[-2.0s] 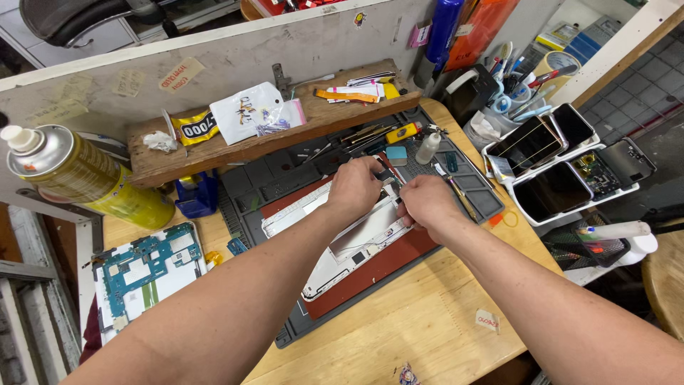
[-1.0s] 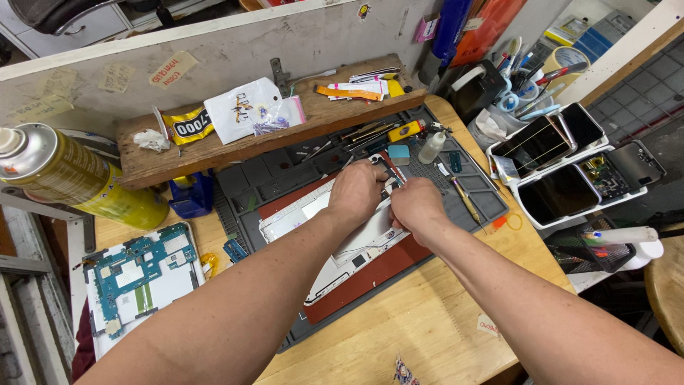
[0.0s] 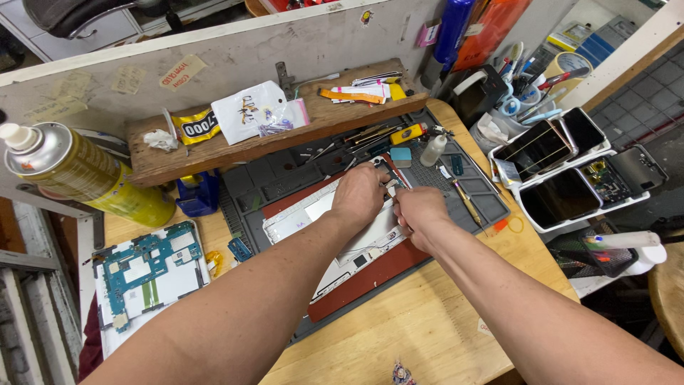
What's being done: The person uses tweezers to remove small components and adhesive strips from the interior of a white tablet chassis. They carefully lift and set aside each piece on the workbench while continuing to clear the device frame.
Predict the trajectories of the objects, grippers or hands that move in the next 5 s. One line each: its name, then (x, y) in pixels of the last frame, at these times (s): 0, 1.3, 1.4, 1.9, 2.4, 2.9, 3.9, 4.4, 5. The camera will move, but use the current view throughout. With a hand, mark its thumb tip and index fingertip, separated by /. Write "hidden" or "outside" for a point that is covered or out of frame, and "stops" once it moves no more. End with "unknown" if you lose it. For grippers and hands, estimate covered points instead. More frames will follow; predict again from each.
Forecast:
flat metal pry tool: hidden hidden hidden hidden hidden (398, 203) (416, 167) (442, 191) (436, 180)
left hand: (383, 191)/(388, 179) (381, 193)/(387, 182) (383, 194)/(388, 182) (383, 193)/(388, 182) (379, 195)/(386, 183) (379, 195)/(386, 182) (380, 168)/(373, 187) (351, 262)/(330, 216) (346, 252)/(330, 208)
right hand: (398, 195)/(398, 202) (398, 195)/(397, 203) (396, 193)/(395, 203) (399, 194)/(395, 203) (397, 194)/(394, 194) (394, 190)/(396, 192) (407, 159)/(391, 171) (429, 183)/(418, 193) (413, 177)/(405, 189)

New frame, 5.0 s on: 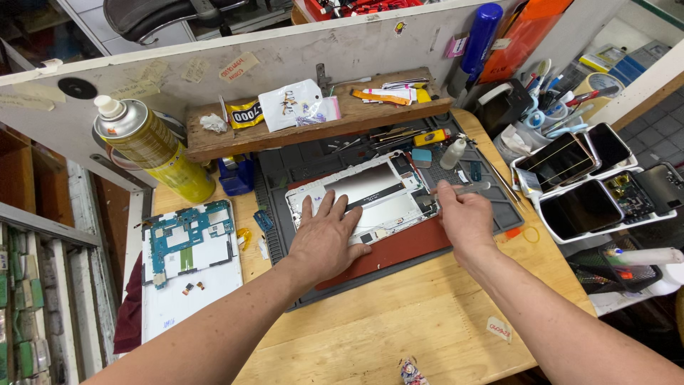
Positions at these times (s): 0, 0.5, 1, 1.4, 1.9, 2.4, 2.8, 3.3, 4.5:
flat metal pry tool: (462, 189) (438, 204) (425, 211) (436, 207) (435, 208) (426, 204) (429, 211) (430, 213) (438, 216)
left hand: (371, 250)/(358, 208) (397, 213)/(396, 205) (393, 219)/(393, 215) (392, 216)/(391, 214) (386, 221)/(388, 214) (384, 218)/(391, 211) (382, 215)/(390, 210) (382, 213)/(390, 207) (385, 203)/(383, 207)
right hand: (440, 185)/(431, 196) (421, 204)/(419, 205) (411, 211)/(413, 212) (416, 204)/(417, 208) (418, 207)/(416, 209) (409, 205)/(409, 208) (411, 212)/(409, 209) (409, 212)/(408, 210) (427, 209)/(423, 206)

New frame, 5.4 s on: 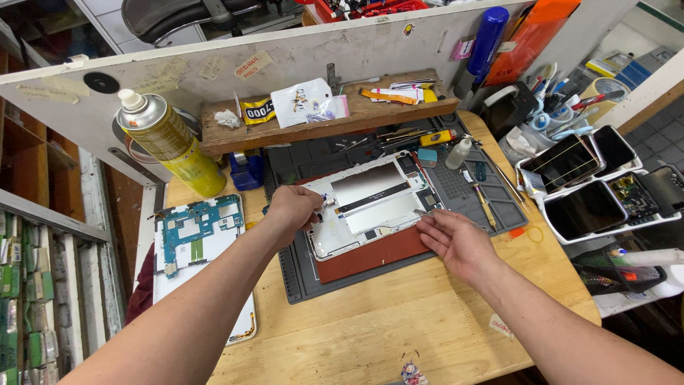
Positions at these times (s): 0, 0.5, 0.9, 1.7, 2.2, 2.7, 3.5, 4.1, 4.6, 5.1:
flat metal pry tool: (430, 217) (430, 215) (430, 216) (444, 220) (421, 231) (425, 233) (430, 237) (479, 218) (463, 222) (454, 223)
left hand: (321, 200)/(321, 204) (320, 203)/(326, 203) (326, 201)/(328, 198) (318, 211)/(323, 205) (306, 236)/(304, 237) (304, 229)/(305, 215) (324, 235)/(317, 215) (355, 239)/(356, 227) (372, 250)/(376, 224) (370, 245)/(374, 229)
right hand: (440, 213)/(434, 212) (439, 212)/(433, 211) (438, 214)/(432, 212) (430, 217)/(425, 213) (428, 226)/(423, 228) (422, 228)/(417, 232) (418, 234)/(410, 235) (470, 208)/(465, 210) (456, 210)/(448, 215) (440, 212)/(433, 218)

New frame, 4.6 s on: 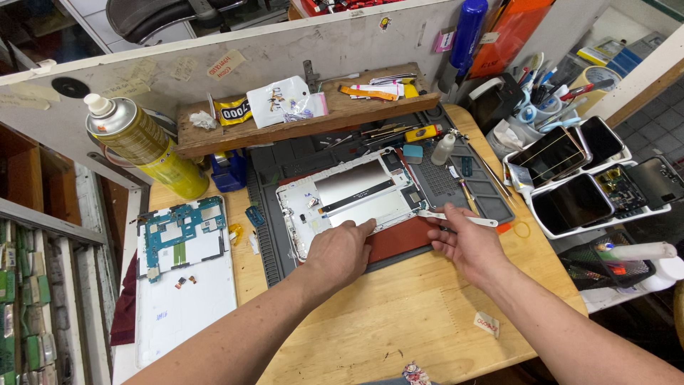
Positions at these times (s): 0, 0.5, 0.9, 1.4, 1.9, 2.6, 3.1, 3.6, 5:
flat metal pry tool: (457, 218) (448, 220) (436, 226) (448, 226) (444, 222) (430, 235) (419, 239) (429, 240) (470, 212)
long metal tweezers: (492, 172) (492, 172) (492, 172) (492, 172) (492, 172) (492, 172) (492, 172) (492, 172) (485, 185)
left hand: (365, 249)/(370, 223) (364, 243)/(368, 227) (373, 236)/(378, 231) (379, 237)/(380, 233) (290, 192)/(288, 195) (329, 169)/(325, 170) (386, 235)/(385, 229) (391, 235)/(385, 228) (385, 236)/(380, 232)
right hand: (450, 207)/(443, 212) (435, 209)/(427, 215) (423, 216)/(417, 221) (434, 215)/(425, 222) (433, 212)/(426, 216) (419, 231)/(412, 229) (407, 233)/(404, 233) (414, 226)/(410, 231) (506, 189)/(505, 182)

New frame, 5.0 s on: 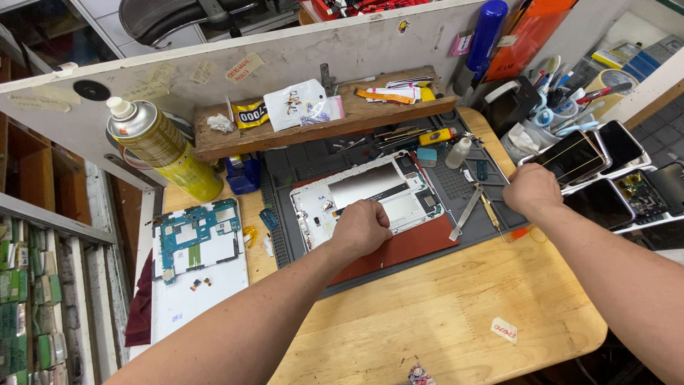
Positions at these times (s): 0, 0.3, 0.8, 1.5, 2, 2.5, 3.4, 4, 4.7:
long metal tweezers: (492, 185) (497, 185) (463, 214) (446, 224) (443, 227) (436, 210) (453, 223) stops
left hand: (389, 236)/(384, 231) (391, 236)/(385, 232) (398, 237)/(391, 231) (397, 236)/(393, 231) (399, 232)/(392, 230) (398, 240)/(388, 236) (397, 234)/(398, 229) stops
right hand: (512, 190)/(512, 182) (508, 188)/(521, 187) (449, 210)/(442, 209) (428, 220)/(425, 221) (425, 224)/(424, 225) (415, 217)/(413, 219) (434, 220)/(432, 222) stops

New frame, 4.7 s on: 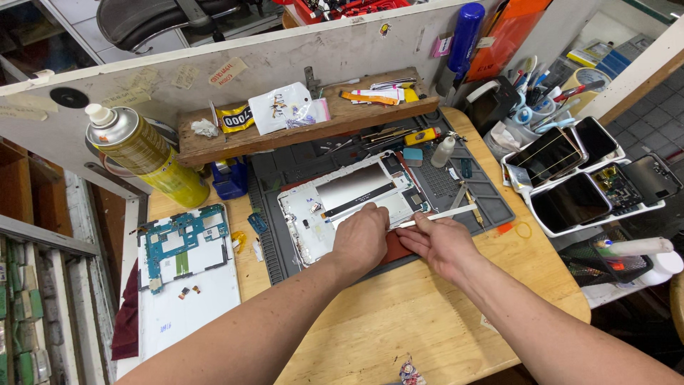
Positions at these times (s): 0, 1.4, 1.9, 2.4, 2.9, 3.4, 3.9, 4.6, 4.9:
long metal tweezers: (436, 216) (475, 202) (464, 205) (461, 206) (468, 201) (436, 205) (462, 208) (457, 209) (469, 211)
left hand: (376, 232)/(381, 229) (348, 209)/(350, 206) (404, 216)/(405, 211) (406, 221)/(405, 218) (415, 227)/(414, 223) (411, 222)/(409, 221) (409, 221)/(408, 220) (407, 225)/(405, 221) (407, 227)/(405, 213)
right hand: (419, 214)/(414, 218) (453, 201)/(450, 201) (443, 205)/(439, 203) (441, 206)/(438, 207) (443, 202)/(442, 203) (422, 209)/(427, 208) (445, 205)/(438, 210) (440, 206)/(434, 213) (451, 205)/(445, 206)

